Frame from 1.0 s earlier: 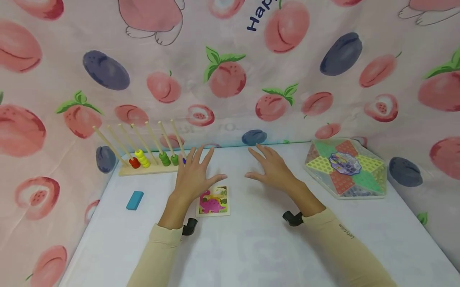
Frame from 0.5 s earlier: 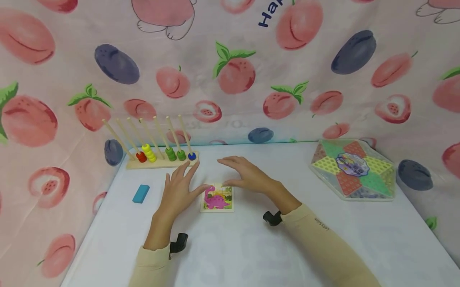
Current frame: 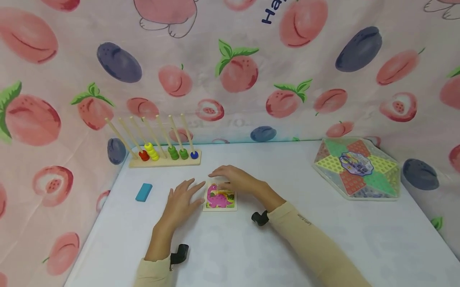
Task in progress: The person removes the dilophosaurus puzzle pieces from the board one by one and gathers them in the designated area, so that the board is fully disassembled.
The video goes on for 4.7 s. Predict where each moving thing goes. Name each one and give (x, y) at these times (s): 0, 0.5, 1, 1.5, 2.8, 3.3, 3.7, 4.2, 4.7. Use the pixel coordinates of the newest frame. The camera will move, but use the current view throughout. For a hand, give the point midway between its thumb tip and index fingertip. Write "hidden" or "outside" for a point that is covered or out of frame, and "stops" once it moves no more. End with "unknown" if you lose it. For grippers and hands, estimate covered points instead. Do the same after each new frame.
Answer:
puzzle piece with pink dinosaur head: (213, 187) (213, 187) (213, 187) (213, 188) (213, 187) (214, 184) (231, 171) (248, 169) (252, 170)
left hand: (206, 191) (210, 200) stops
right hand: (214, 183) (215, 187) (214, 186) (215, 185) (213, 185) (216, 181) (231, 170) (249, 168) (253, 171)

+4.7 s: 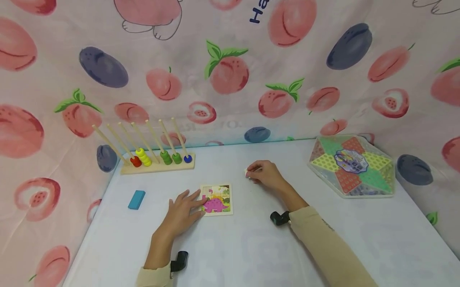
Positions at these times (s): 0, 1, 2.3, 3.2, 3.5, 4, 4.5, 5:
right hand: (248, 173) (249, 174) (249, 173) (217, 187) (213, 191) stops

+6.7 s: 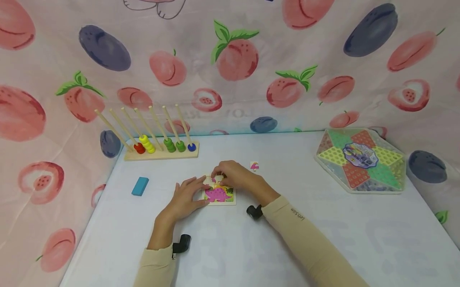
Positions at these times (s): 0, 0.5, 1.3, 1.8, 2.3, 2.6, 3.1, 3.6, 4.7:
cream puzzle piece with pink tab: (218, 179) (218, 178) (220, 175) (226, 164) (253, 153) (269, 156) (270, 164) stops
right hand: (217, 181) (218, 180) (219, 179) (227, 165) (253, 152) (272, 155) (275, 162) stops

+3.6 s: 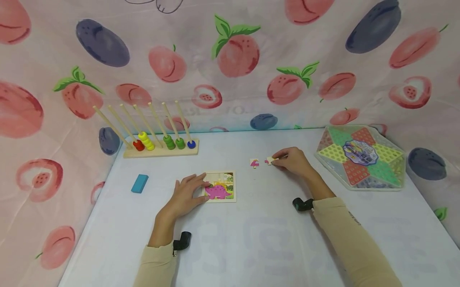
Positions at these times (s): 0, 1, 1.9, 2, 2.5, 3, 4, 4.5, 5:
right hand: (273, 160) (274, 162) (248, 166) (244, 171) (231, 178) (228, 181) stops

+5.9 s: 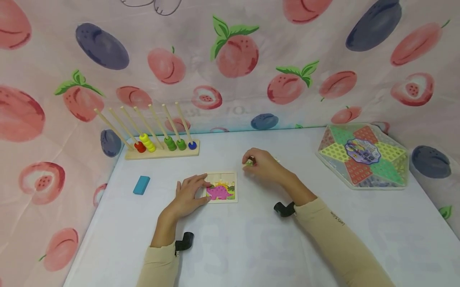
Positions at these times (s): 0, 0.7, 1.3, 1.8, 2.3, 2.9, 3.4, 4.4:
cream puzzle piece with dark foliage corner: (249, 162) (284, 156) (291, 159) stops
right hand: (245, 168) (281, 157) (290, 160) (291, 160) (291, 161) (292, 161) (292, 159) (236, 175)

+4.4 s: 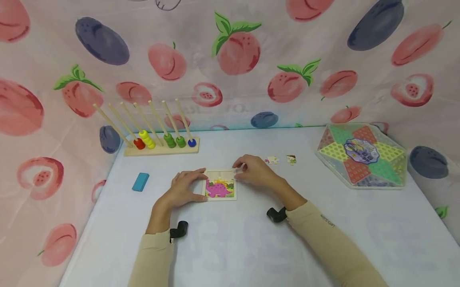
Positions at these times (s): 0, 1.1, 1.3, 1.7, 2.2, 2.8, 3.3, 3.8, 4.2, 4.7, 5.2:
puzzle piece with pink dinosaur neck: (210, 184) (211, 183) (211, 183) (211, 183) (211, 181) (215, 177) (237, 166) (252, 168) (254, 174) stops
right hand: (235, 173) (214, 184) (214, 184) (215, 184) (215, 182) (220, 176) (241, 164) (257, 168) (258, 174) stops

